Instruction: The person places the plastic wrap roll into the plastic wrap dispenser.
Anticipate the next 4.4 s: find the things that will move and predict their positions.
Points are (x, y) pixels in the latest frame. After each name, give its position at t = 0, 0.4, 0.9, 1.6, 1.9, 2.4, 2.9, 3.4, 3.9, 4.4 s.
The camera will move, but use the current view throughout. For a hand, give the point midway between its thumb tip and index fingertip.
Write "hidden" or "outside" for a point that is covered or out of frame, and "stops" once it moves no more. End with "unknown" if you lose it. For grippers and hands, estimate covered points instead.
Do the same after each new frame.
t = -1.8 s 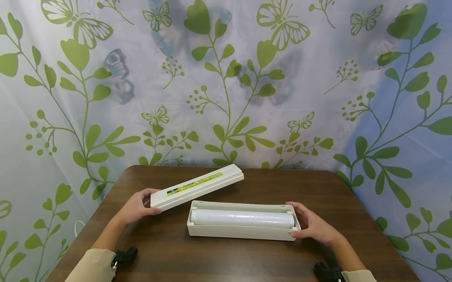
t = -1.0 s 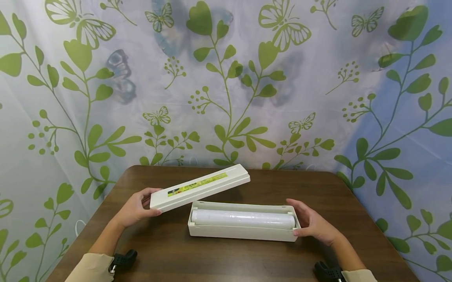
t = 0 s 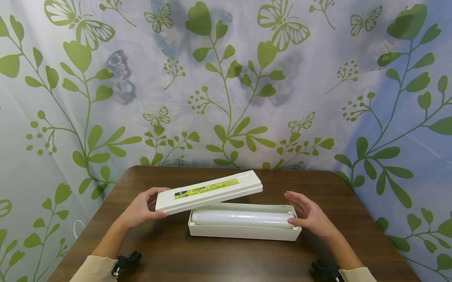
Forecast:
white dispenser lid with green label: (209, 192) (214, 194) (221, 198) (229, 203) (231, 204) (232, 204) (233, 205) (236, 206) (243, 205) (246, 205)
left hand: (170, 203) (174, 203) (178, 205) (184, 207) (185, 207) (186, 207) (188, 207) (192, 206) (198, 205) (202, 205)
right hand: (292, 208) (291, 206) (287, 203) (283, 203) (282, 204) (282, 205) (283, 207) (285, 208) (289, 208) (293, 208)

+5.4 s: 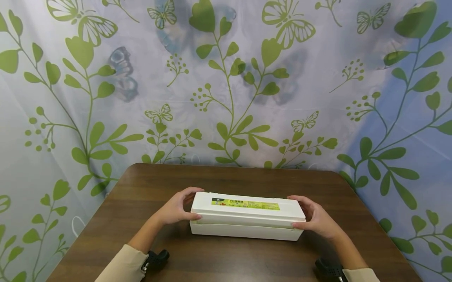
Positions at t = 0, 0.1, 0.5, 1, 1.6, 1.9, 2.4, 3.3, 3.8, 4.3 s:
left hand: (205, 204) (205, 205) (204, 207) (204, 208) (203, 209) (203, 209) (202, 212) stops

